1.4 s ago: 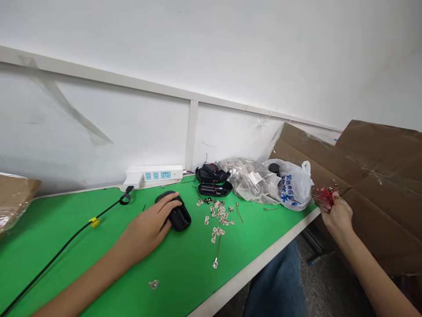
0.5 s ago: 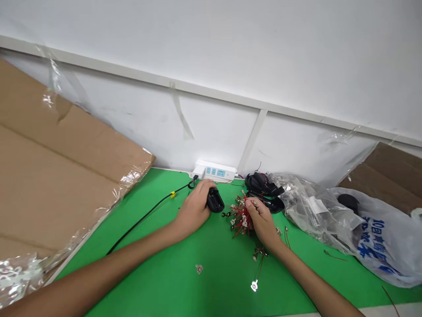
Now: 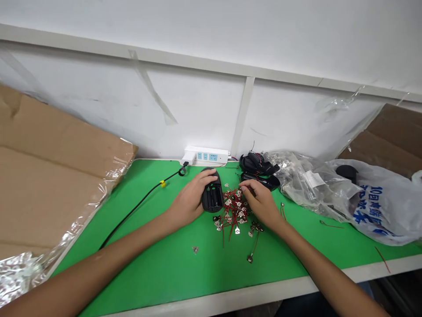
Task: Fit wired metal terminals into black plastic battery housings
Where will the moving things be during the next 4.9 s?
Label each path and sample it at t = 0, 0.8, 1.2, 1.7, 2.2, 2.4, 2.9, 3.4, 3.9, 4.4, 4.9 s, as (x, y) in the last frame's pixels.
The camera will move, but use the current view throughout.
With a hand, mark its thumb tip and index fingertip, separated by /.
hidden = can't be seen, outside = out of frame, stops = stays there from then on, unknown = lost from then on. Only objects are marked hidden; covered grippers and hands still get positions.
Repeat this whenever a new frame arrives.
black plastic battery housing: (211, 191) (219, 202) (219, 205) (218, 204) (218, 202) (216, 199) (219, 196) (231, 182) (228, 186) (229, 186) (231, 188)
left hand: (207, 196)/(218, 180) (211, 201)/(225, 189) (213, 202)/(225, 189) (211, 201)/(226, 191) (210, 202)/(228, 186) (210, 201)/(226, 187) (215, 205)/(226, 185) (220, 217)/(228, 205) (219, 218)/(222, 213) (226, 218)/(228, 212) (227, 218)/(229, 212)
right hand: (243, 187)/(239, 187) (252, 183)/(250, 177) (247, 188)/(246, 181) (235, 199)/(235, 194) (241, 199)/(236, 185) (245, 207)/(232, 206) (219, 214)/(227, 226) (231, 204)/(230, 211) (227, 210)/(227, 212) (229, 208)/(229, 216) (237, 219)/(233, 215)

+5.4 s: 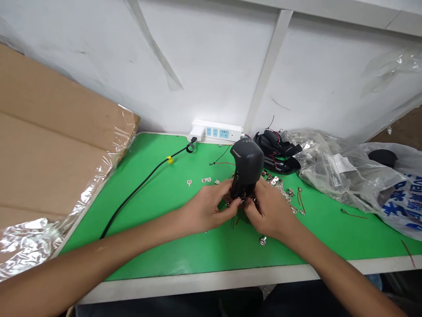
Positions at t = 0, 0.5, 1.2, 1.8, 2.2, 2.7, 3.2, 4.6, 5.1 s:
black plastic battery housing: (247, 169) (245, 169) (241, 170) (239, 169) (245, 171) (234, 189) (217, 175) (224, 181) (225, 183)
left hand: (238, 202)/(241, 196) (238, 202)/(240, 199) (245, 203)/(244, 198) (242, 196)/(242, 183) (224, 181)/(216, 172) (222, 187)/(237, 171) (219, 168)/(221, 164) (228, 177)/(228, 173) (229, 182)/(230, 173)
right hand: (247, 200)/(244, 195) (247, 201)/(246, 199) (247, 203)/(244, 205) (241, 190)/(241, 204) (252, 186)/(259, 202) (274, 206)/(262, 223) (259, 156)/(237, 181) (235, 183)/(235, 184) (236, 188)/(233, 190)

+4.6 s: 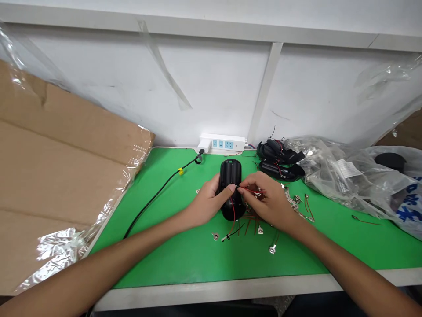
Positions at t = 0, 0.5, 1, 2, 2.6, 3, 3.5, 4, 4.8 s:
single red wire with metal terminal: (245, 188) (245, 193) (244, 192) (246, 192) (256, 187) (253, 188) (252, 188) (252, 192) (248, 189)
left hand: (235, 185)/(235, 182) (236, 190)/(236, 181) (237, 190)/(238, 181) (239, 191)/(239, 185) (229, 178)/(235, 195) (228, 177)/(231, 196) (230, 178)/(232, 192) (232, 181)/(232, 191) (232, 194)/(240, 189)

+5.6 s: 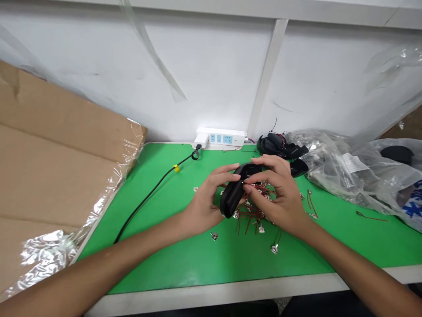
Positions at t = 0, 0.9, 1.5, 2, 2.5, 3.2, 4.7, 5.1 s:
black plastic battery housing: (239, 188) (244, 188) (237, 200) (238, 204) (236, 202) (235, 200) (232, 182) (239, 185)
single red wire with metal terminal: (249, 183) (247, 202) (246, 216) (245, 215) (243, 220) (246, 215) (241, 173) (244, 175)
left hand: (242, 207)/(238, 180) (246, 209)/(240, 170) (237, 209)/(241, 181) (238, 213)/(246, 193) (238, 211)/(247, 192) (238, 211)/(243, 195) (226, 175)/(237, 176) (229, 175)/(242, 181)
right hand: (249, 186)/(248, 184) (249, 183)/(243, 184) (243, 209)/(233, 191) (241, 213)/(233, 193) (236, 211)/(233, 200) (237, 208)/(234, 198) (246, 180)/(245, 167) (242, 179)/(243, 180)

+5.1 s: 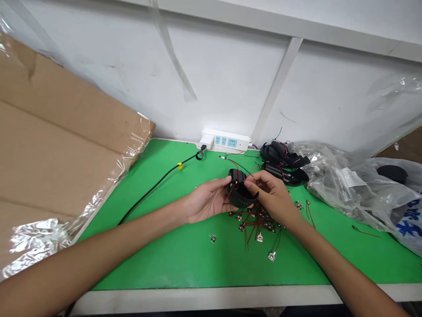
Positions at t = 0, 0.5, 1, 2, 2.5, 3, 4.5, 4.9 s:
single red wire with metal terminal: (248, 179) (248, 179) (249, 182) (257, 175) (255, 180) (256, 179) (256, 183) (256, 184)
left hand: (233, 178)/(244, 185) (235, 179)/(244, 188) (235, 181)/(245, 190) (247, 204)/(239, 162) (251, 216)/(246, 181) (250, 218)/(244, 179) (250, 219)/(244, 182) (250, 220)/(243, 183)
right hand: (246, 183)/(246, 184) (244, 183)/(245, 188) (243, 185)/(245, 190) (254, 183)/(254, 186) (250, 190)/(250, 189) (249, 190)/(249, 189) (249, 192)/(249, 194) (249, 193)/(249, 195)

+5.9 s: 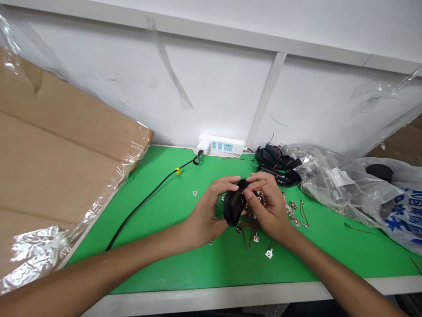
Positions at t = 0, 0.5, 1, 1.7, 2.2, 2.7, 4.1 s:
black plastic battery housing: (236, 203) (237, 206) (240, 198) (241, 192) (241, 193) stops
single red wire with metal terminal: (256, 188) (256, 192) (251, 200) (246, 193) (244, 195) (244, 194) hidden
left hand: (241, 216)/(237, 190) (241, 221)/(238, 197) (242, 212)/(245, 182) (241, 204)/(244, 182) (239, 202)/(244, 182) (239, 201)/(244, 185) (240, 199)/(246, 180)
right hand: (248, 193)/(247, 195) (242, 197)/(247, 174) (242, 208)/(252, 175) (243, 202)/(247, 174) (250, 191)/(247, 174) (249, 198)/(245, 181) (246, 202)/(239, 198)

